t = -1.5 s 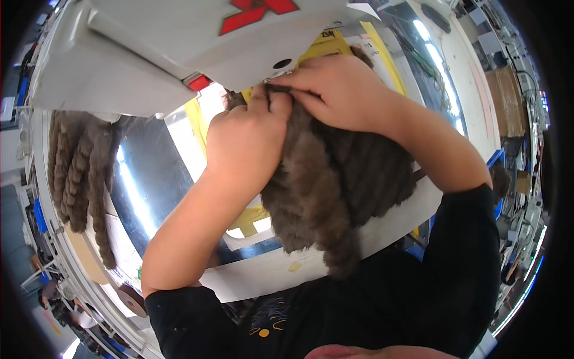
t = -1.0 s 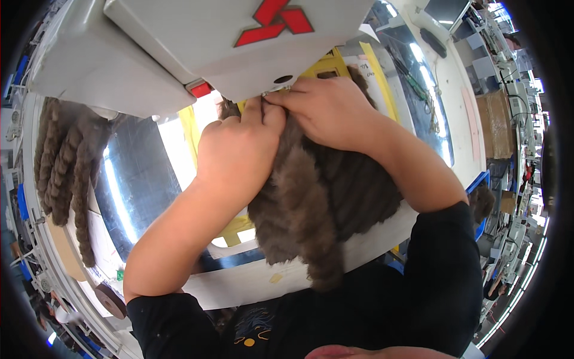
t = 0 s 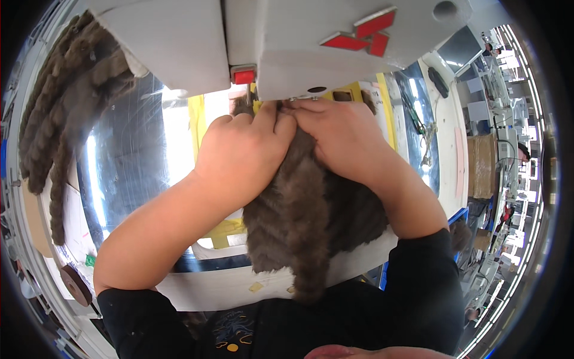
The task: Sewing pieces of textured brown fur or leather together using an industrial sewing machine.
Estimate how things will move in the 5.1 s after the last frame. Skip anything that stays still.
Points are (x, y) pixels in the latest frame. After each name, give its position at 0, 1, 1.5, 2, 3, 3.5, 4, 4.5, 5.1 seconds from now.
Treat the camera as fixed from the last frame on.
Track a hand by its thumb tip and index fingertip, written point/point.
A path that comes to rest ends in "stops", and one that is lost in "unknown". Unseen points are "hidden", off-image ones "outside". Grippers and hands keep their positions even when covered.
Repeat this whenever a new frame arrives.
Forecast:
long brown fur strip: (303, 199) (300, 196) (299, 200) (308, 202) (315, 201) (310, 198) (299, 200) (284, 200) (272, 203)
square brown fur panel: (334, 193) (329, 194) (329, 196) (337, 196) (341, 184) (337, 177) (324, 176) (319, 185) (308, 192)
left hand: (264, 138)/(275, 120) (258, 140)/(270, 120) (255, 139)/(272, 120) (270, 158)/(288, 133) (284, 173)/(306, 139) (281, 162)/(299, 123) (265, 169)/(285, 122) (238, 162)/(268, 101) (239, 158)/(260, 104)
right hand: (311, 128)/(289, 110) (306, 126)/(294, 117) (306, 127)/(302, 124) (309, 124)/(305, 121) (319, 111)/(300, 107) (316, 93)/(305, 90) (306, 85)/(299, 83) (311, 116)/(287, 109) (299, 122)/(281, 118)

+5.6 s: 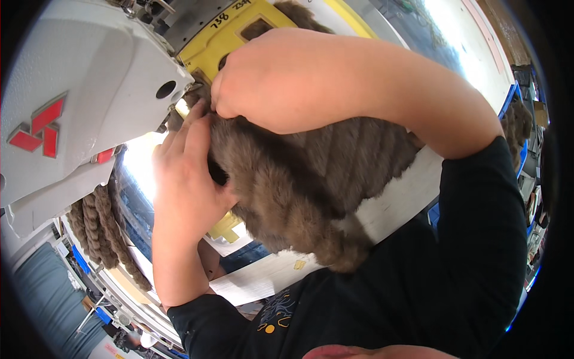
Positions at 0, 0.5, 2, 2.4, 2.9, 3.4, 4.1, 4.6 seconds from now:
long brown fur strip: (276, 184) (281, 187) (189, 253) (183, 254) (234, 258) (242, 235) (239, 241) (243, 247)
square brown fur panel: (318, 151) (324, 158) (258, 184) stops
left hand: (229, 169)/(207, 112) (237, 175)/(222, 116) (212, 259)/(186, 258) (188, 300)/(173, 295) (278, 299)/(252, 302) (246, 260)/(218, 235) (282, 289)/(256, 251) (296, 298)/(269, 261)
right hand: (261, 99)/(254, 102) (272, 105)/(271, 103) (269, 101)/(247, 107) (255, 193)/(245, 181) (245, 293)/(269, 293) (265, 272)/(271, 267) (287, 301)/(300, 288) (316, 318)/(346, 292)

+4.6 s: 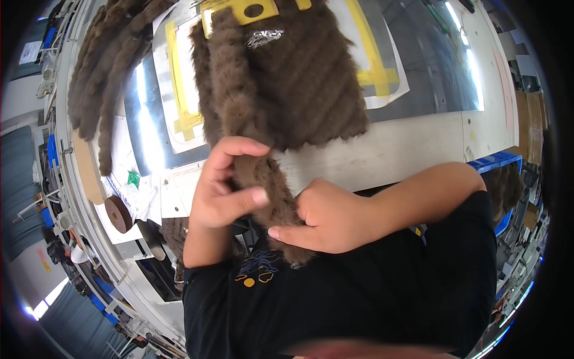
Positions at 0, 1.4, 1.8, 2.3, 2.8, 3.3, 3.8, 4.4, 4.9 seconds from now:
long brown fur strip: (242, 121) (240, 100) (249, 104) (266, 95) (320, 118) (304, 100) (295, 99) (304, 92) (298, 79)
left hand: (265, 205)/(258, 149) (276, 237)/(276, 179) (296, 211)/(300, 182) (282, 172)/(291, 161) (321, 149)/(322, 108) (278, 80)/(311, 47) (289, 58)/(304, 33) (288, 48)/(296, 17) (280, 36)/(289, 12)
right hand: (275, 240)/(314, 232) (304, 240)/(325, 227) (335, 200)/(351, 187) (315, 192)/(321, 160) (357, 139)/(374, 122) (332, 27)/(327, 23) (302, 21)/(296, 7) (302, 12)/outside (294, 4)/outside

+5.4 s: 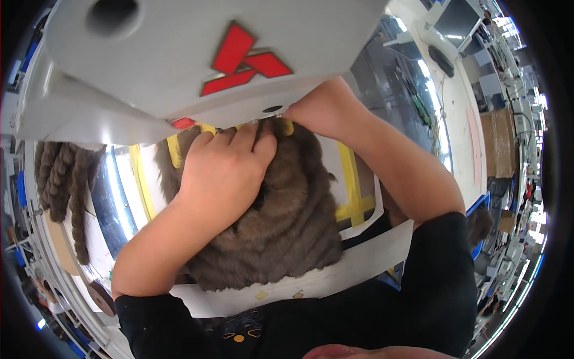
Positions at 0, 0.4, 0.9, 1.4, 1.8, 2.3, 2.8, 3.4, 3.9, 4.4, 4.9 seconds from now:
long brown fur strip: (269, 215) (260, 221) (257, 223) (267, 220) (265, 216) (267, 220) (270, 217) (272, 224) (271, 222) stops
left hand: (251, 154)/(260, 134) (248, 150)/(259, 129) (257, 150)/(261, 133) (254, 154)/(263, 129) (255, 154)/(263, 133) (254, 156)/(258, 140) (256, 155)/(259, 135) (264, 153)/(264, 139) (259, 164)/(264, 140) (254, 159)/(256, 141) (252, 156)/(258, 142)
right hand: (274, 105)/(282, 97) (276, 109)/(280, 101) (310, 116)/(292, 112) (319, 111)/(288, 103) (325, 125)/(286, 122) (305, 142)/(285, 128) (307, 133)/(277, 121) (312, 130)/(289, 121) (305, 132)/(289, 126) (301, 130)/(288, 127) (308, 126)/(284, 123)

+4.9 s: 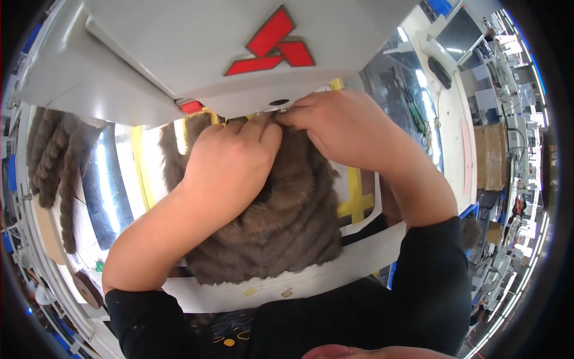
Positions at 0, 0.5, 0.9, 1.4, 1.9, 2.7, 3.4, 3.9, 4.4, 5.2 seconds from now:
long brown fur strip: (269, 214) (267, 221) (282, 219) (300, 202) (293, 189) (260, 198) (252, 198) (253, 223) (257, 227) (298, 214)
left hand: (256, 149)/(263, 136) (259, 167)/(275, 137) (262, 180)/(279, 146) (259, 173)/(277, 134) (253, 161)/(269, 118) (238, 149)/(255, 121) (229, 154)/(250, 128) (225, 176)/(254, 144) (230, 184)/(266, 150) (261, 220)/(249, 213)
right hand: (313, 124)/(290, 120) (317, 116)/(288, 111) (321, 112)/(289, 106) (332, 103)/(301, 96) (319, 90)/(311, 80) (313, 123)/(279, 114) (302, 128)/(275, 121) (303, 144)/(281, 139) (308, 146)/(294, 143) (319, 143)/(298, 139)

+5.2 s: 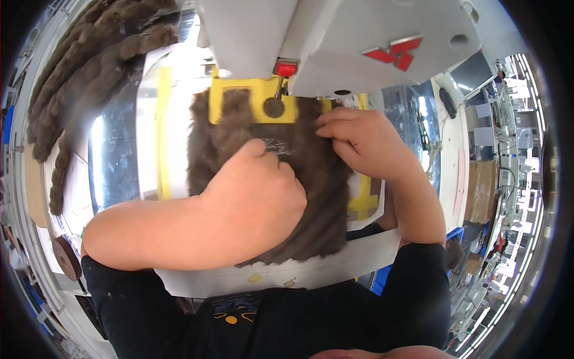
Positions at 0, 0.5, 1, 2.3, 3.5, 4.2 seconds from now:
long brown fur strip: (314, 202) (336, 199) (331, 264) (421, 269) hidden hidden
square brown fur panel: (287, 162) (325, 179) (333, 222) (421, 273) hidden hidden
left hand: (278, 202)/(267, 194) (299, 202)/(305, 198) (299, 252)/(316, 253) (299, 215)/(315, 180) (44, 236)/(48, 240) (146, 268)/(127, 260)
right hand: (341, 140)/(322, 133) (387, 159)/(381, 137) (376, 194)/(370, 169) (444, 277)/(437, 280) (423, 167)/(423, 156) (415, 166)/(416, 156)

